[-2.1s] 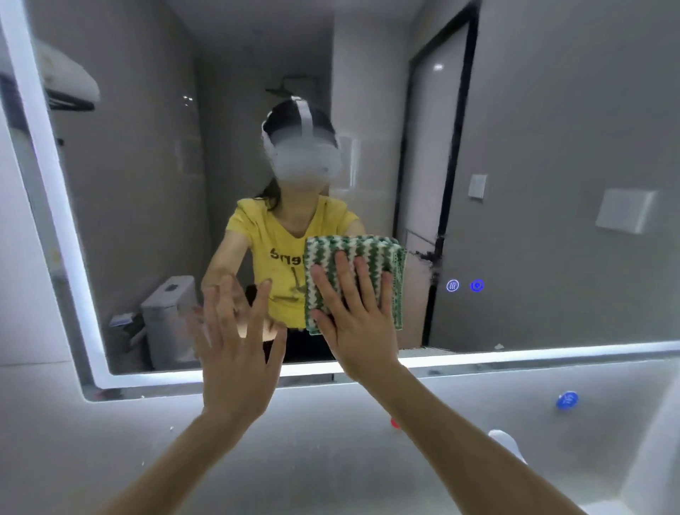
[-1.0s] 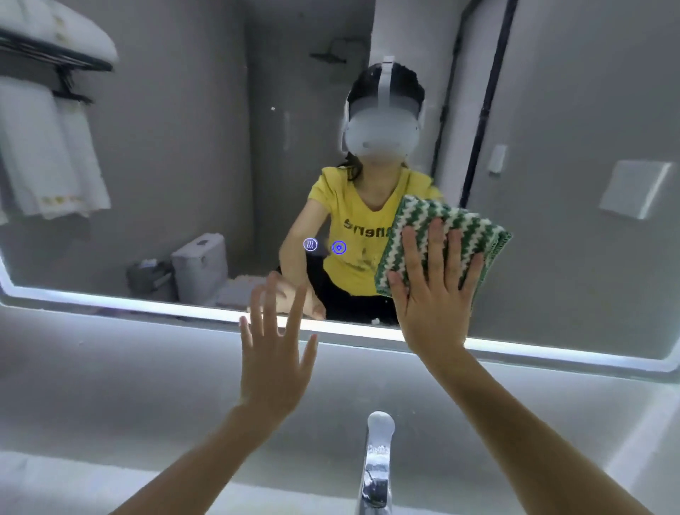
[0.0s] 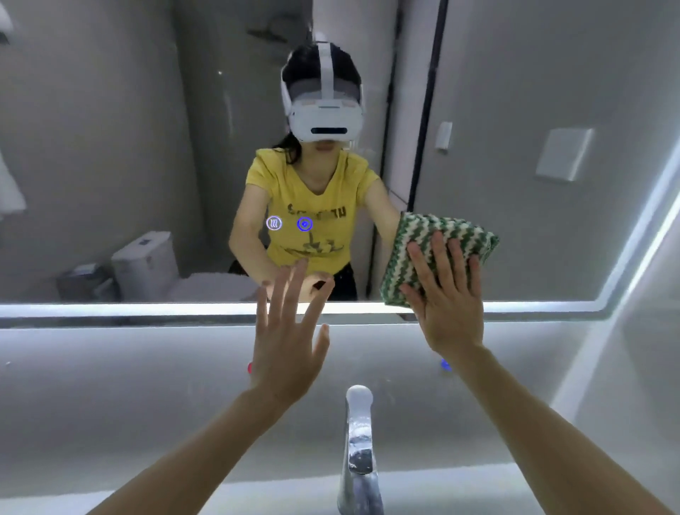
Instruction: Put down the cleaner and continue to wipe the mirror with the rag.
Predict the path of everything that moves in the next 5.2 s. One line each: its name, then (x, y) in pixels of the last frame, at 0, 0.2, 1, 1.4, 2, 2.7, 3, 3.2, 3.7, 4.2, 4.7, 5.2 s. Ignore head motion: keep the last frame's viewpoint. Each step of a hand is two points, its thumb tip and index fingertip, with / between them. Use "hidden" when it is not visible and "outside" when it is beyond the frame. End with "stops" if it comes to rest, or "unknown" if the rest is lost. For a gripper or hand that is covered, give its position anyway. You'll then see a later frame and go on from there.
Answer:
green and white striped rag: (437, 261) (507, 262) (386, 307) (470, 293) (558, 282) (321, 291) (438, 280) (529, 272) (569, 273) (678, 90) (597, 280) (570, 147)
left hand: (323, 323)/(326, 279) (371, 313)/(366, 266) (287, 346)/(279, 297) (332, 342)/(322, 296) (400, 327)/(403, 282) (263, 356)/(252, 301) (322, 327)/(315, 279) (374, 339)/(370, 291) (403, 326)/(406, 274) (491, 182)/(494, 130) (490, 262)/(504, 210) (546, 95)/(555, 30)
right hand: (406, 277)/(419, 239) (474, 275)/(496, 239) (359, 330)/(355, 294) (447, 308)/(463, 273) (530, 292)/(561, 267) (303, 322)/(290, 288) (418, 299)/(415, 269) (507, 289)/(522, 254) (545, 284)/(569, 250) (650, 100)/(676, 59) (571, 291)/(592, 256) (541, 162)/(548, 114)

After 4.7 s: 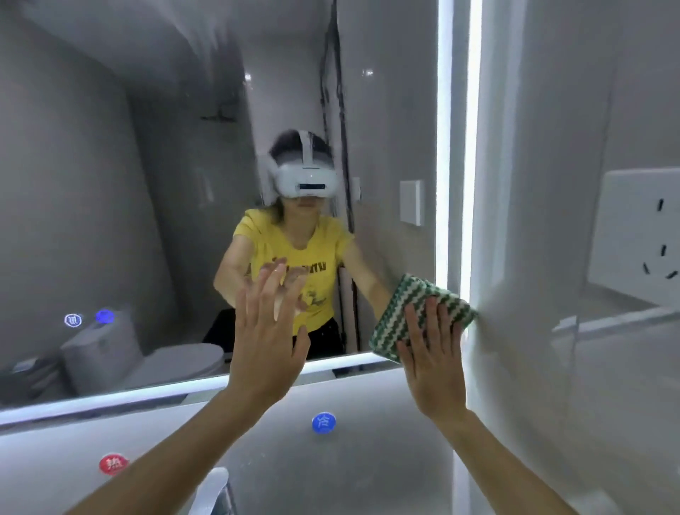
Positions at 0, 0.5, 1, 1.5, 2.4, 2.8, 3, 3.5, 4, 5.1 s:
green and white striped rag: (422, 322) (338, 211) outside (299, 120) outside outside outside outside outside (245, 72)
left hand: (299, 323)/(298, 273) (281, 178)/(273, 129) (260, 27)/outside (222, 15)/outside outside outside outside outside outside (308, 72)/(281, 12)
right hand: (405, 335)/(412, 299) (317, 228)/(311, 187) outside (275, 129)/(278, 94) outside outside outside outside outside outside

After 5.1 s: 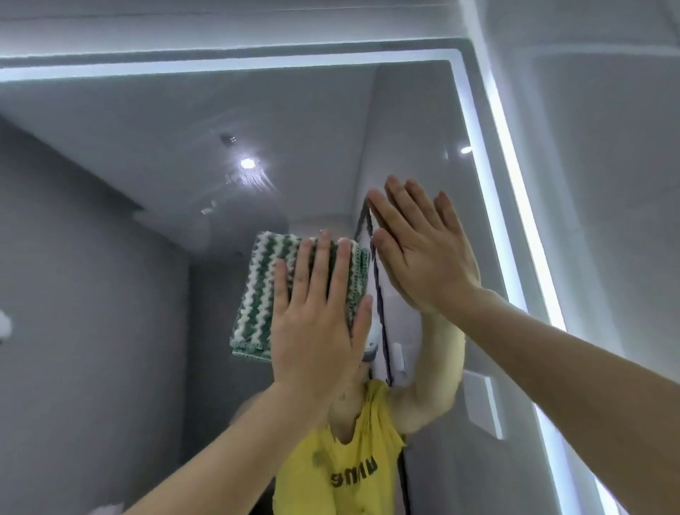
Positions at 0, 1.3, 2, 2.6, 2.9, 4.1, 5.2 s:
green and white striped rag: (301, 297) (305, 423) (189, 248) (43, 180) outside (306, 239) (170, 241)
left hand: (366, 295)/(339, 245) (353, 472)/(381, 408) (241, 241)/(221, 188) (92, 159)/(65, 114) (2, 171)/outside (367, 253)/(354, 192) (226, 235)/(215, 189)
right hand: (381, 229)/(380, 187) (382, 288)/(389, 242) (370, 284)/(377, 240) (278, 224)/(284, 187) (243, 218)/(260, 183) (343, 178)/(354, 140) (322, 205)/(340, 163)

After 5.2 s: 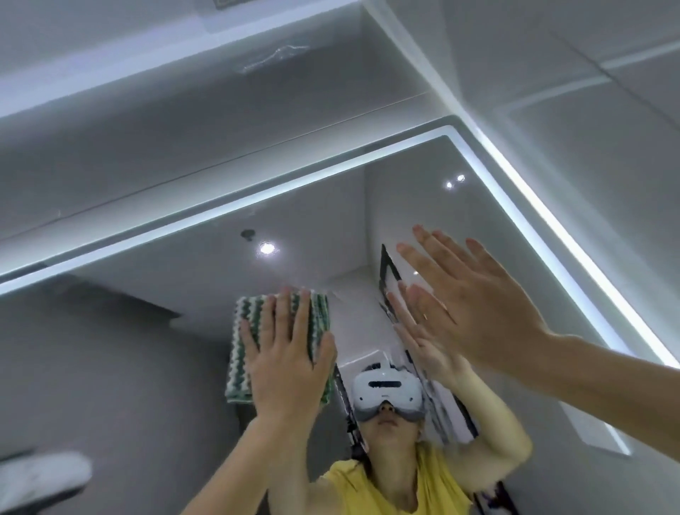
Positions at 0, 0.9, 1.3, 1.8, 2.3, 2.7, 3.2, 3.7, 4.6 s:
green and white striped rag: (280, 347) (419, 417) outside outside outside outside outside outside outside
left hand: (325, 329)/(301, 293) (464, 444)/(481, 399) outside/(534, 486) outside outside outside outside outside outside
right hand: (411, 287)/(407, 248) (510, 277)/(491, 237) (573, 390)/(534, 326) (596, 415)/(571, 353) outside outside/(658, 453) outside/(539, 510) outside outside

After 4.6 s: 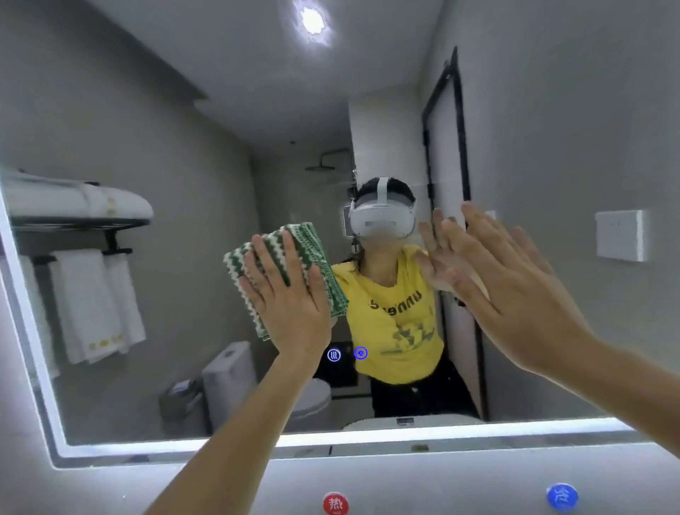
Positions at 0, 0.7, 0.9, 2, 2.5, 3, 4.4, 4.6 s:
green and white striped rag: (285, 279) (479, 238) (425, 177) (331, 84) (162, 171) (123, 113) (124, 0) (156, 0)
left hand: (307, 263)/(278, 236) (511, 246)/(517, 204) (459, 180)/(453, 137) (364, 73)/(349, 27) (179, 153)/(164, 120) (135, 85)/(96, 48) outside outside
right hand: (450, 268)/(444, 218) (629, 220)/(610, 171) (614, 205)/(614, 148) (532, 168)/(532, 122) (311, 189)/(312, 149) (235, 57)/(238, 8) outside outside

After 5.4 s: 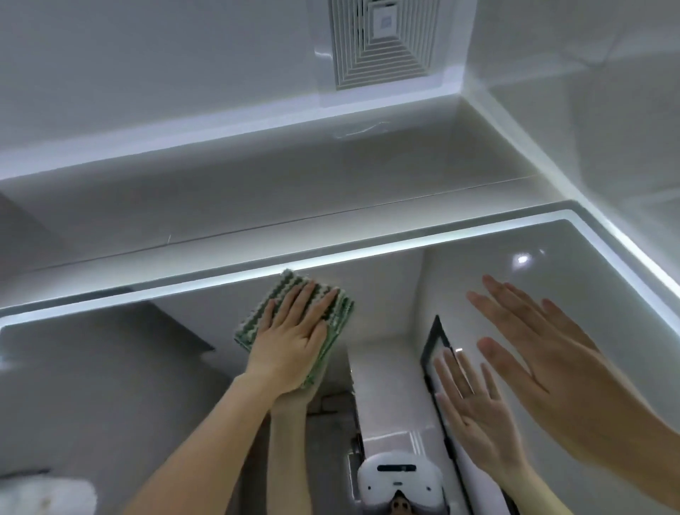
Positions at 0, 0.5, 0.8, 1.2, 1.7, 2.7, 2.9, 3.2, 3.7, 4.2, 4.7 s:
green and white striped rag: (295, 327) outside outside outside (257, 452) outside outside outside hidden hidden outside
left hand: (325, 324)/(330, 285) outside outside outside (294, 455)/(296, 397) outside outside unknown
right hand: (479, 341)/(464, 293) outside/(417, 476) outside outside outside/(588, 473) outside outside unknown

